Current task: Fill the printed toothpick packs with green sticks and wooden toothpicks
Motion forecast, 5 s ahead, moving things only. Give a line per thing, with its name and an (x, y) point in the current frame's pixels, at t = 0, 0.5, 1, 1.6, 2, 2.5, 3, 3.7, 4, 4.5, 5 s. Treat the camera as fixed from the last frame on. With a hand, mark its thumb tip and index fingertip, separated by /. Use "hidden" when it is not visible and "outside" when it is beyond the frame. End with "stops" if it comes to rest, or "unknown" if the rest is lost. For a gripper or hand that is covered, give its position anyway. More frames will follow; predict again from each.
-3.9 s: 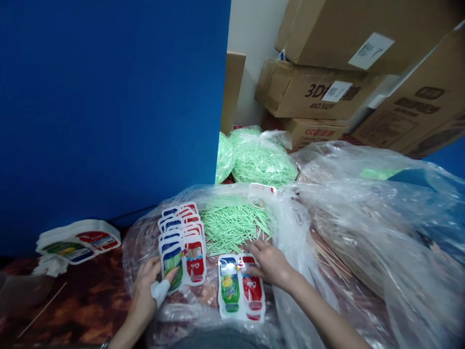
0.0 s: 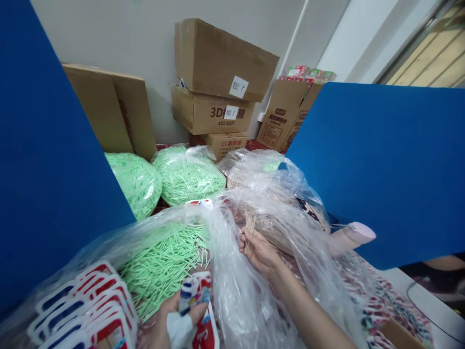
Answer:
printed Sprite/Cola toothpick pack: hidden (196, 287) (191, 283) (185, 297) (185, 312) (181, 315) (182, 314) (188, 319) (196, 319) stops
bunch of wooden toothpicks: (249, 234) (224, 245) hidden hidden hidden hidden hidden hidden hidden hidden hidden
right hand: (245, 230)/(242, 232) (216, 249)/(209, 258) (200, 273)/(200, 247) (256, 249)/(252, 248) (257, 246)/(252, 237) (200, 315)/(192, 306) (179, 344)/(187, 310) (201, 241)/(197, 240) (208, 246)/(212, 243) (201, 251)/(209, 242) (208, 248)/(211, 242)

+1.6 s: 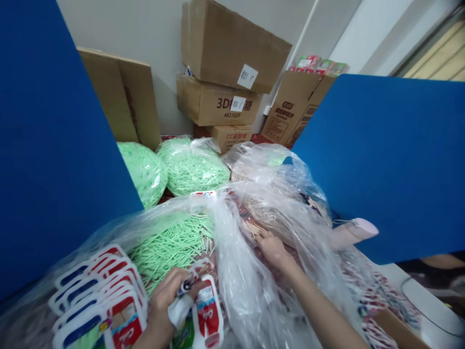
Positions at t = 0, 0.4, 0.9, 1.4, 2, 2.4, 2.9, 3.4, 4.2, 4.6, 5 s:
printed Sprite/Cola toothpick pack: (192, 280) (193, 293) (190, 296) (189, 296) (193, 301) (200, 301) stops
left hand: (198, 283)/(195, 286) (192, 301)/(199, 296) (198, 301)/(199, 295) (188, 305)/(182, 317) (187, 312)/(172, 326) (193, 317)/(183, 326) stops
right hand: (259, 240)/(254, 238) (259, 237)/(255, 228) (211, 295)/(204, 287) (189, 321)/(195, 292) (205, 231)/(201, 230) (212, 235)/(215, 233) (205, 240)/(213, 232) (212, 237)/(214, 232) (210, 234)/(209, 233) (201, 239)/(204, 239) (199, 240)/(205, 236)

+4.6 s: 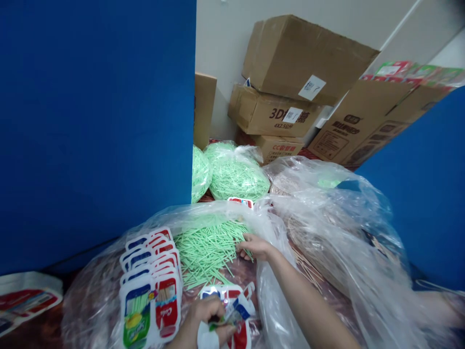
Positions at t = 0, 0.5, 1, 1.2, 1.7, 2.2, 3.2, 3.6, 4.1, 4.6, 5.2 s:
printed Sprite/Cola toothpick pack: (234, 309) (234, 308) (233, 303) (225, 291) (217, 279) (215, 275) (220, 266) (219, 265) (221, 269) (220, 270) (217, 271)
bunch of green sticks: hidden hidden (247, 242) (243, 239) (241, 241) (240, 229) (262, 232) (249, 242) (245, 244) (242, 246) hidden
left hand: (226, 324)/(218, 328) (225, 324)/(218, 327) (226, 315)/(215, 321) (220, 301)/(207, 310) (213, 291)/(200, 299) (212, 288)/(199, 296) (218, 282)/(214, 294) (216, 283)/(216, 293) (221, 282)/(216, 293) (220, 283)/(216, 292) (217, 280)/(212, 292)
right hand: (236, 245)/(239, 246) (233, 245)/(239, 243) (240, 237)/(241, 242) (238, 237)/(236, 240) (238, 235)/(236, 241) (236, 230)/(236, 236) (256, 229)/(250, 231) (240, 243)/(235, 252) unknown

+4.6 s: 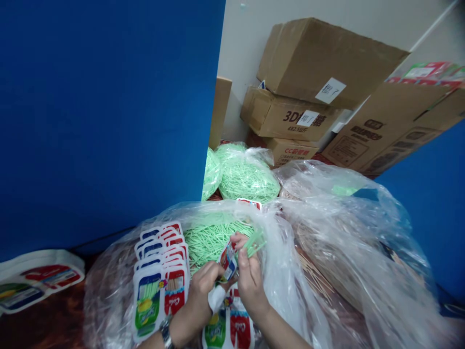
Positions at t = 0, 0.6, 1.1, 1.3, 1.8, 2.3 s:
printed Sprite/Cola toothpick pack: (228, 266) (225, 266) (226, 269) (223, 273) (201, 303) (161, 307)
left hand: (228, 278)/(223, 286) (224, 274)/(220, 286) (219, 276)/(211, 277) (219, 275)/(213, 272) (195, 309)/(197, 295) (152, 296)/(142, 271)
right hand: (244, 250)/(234, 248) (241, 258)/(234, 232) (239, 251)/(238, 255) (236, 255)/(235, 257) (216, 286)/(214, 285) (238, 309)/(239, 286)

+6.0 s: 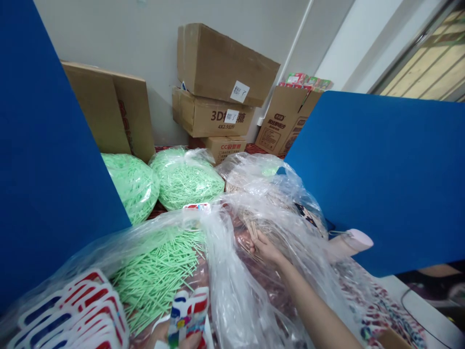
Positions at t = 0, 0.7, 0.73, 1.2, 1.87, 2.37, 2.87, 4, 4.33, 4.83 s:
printed Sprite/Cola toothpick pack: hidden hidden hidden (192, 294) (189, 294) (183, 292) (182, 305) (196, 326) (198, 327) (198, 322)
bunch of wooden toothpicks: (253, 232) (252, 228) (251, 228) (229, 251) (221, 251) (203, 267) hidden hidden hidden hidden
right hand: (251, 234)/(245, 237) (251, 235)/(251, 238) (249, 236)/(249, 237) (217, 260)/(211, 261) (208, 260)/(201, 262) (195, 277)/(187, 271) (181, 307)/(175, 287) (191, 258)/(189, 254) (193, 253)/(190, 252) (190, 253)/(187, 253)

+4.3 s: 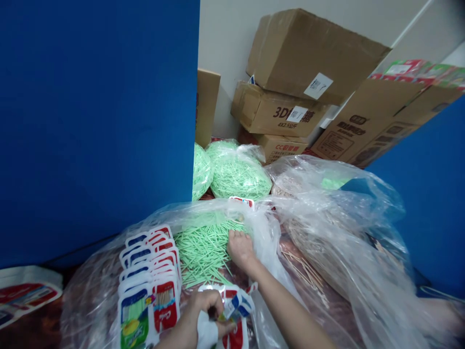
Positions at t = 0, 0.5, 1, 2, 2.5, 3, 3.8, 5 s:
printed Sprite/Cola toothpick pack: (234, 306) (235, 303) (230, 306) (237, 287) (236, 296) (226, 275) (209, 268) (217, 269)
bunch of green sticks: hidden hidden hidden (237, 253) (234, 264) (245, 244) (243, 237) (245, 247)
left hand: (228, 323)/(216, 324) (225, 321)/(213, 320) (225, 323)/(211, 321) (239, 310)/(229, 305) (230, 322)/(222, 312) (219, 291)/(209, 299) (208, 283)/(194, 290) (217, 282)/(207, 291)

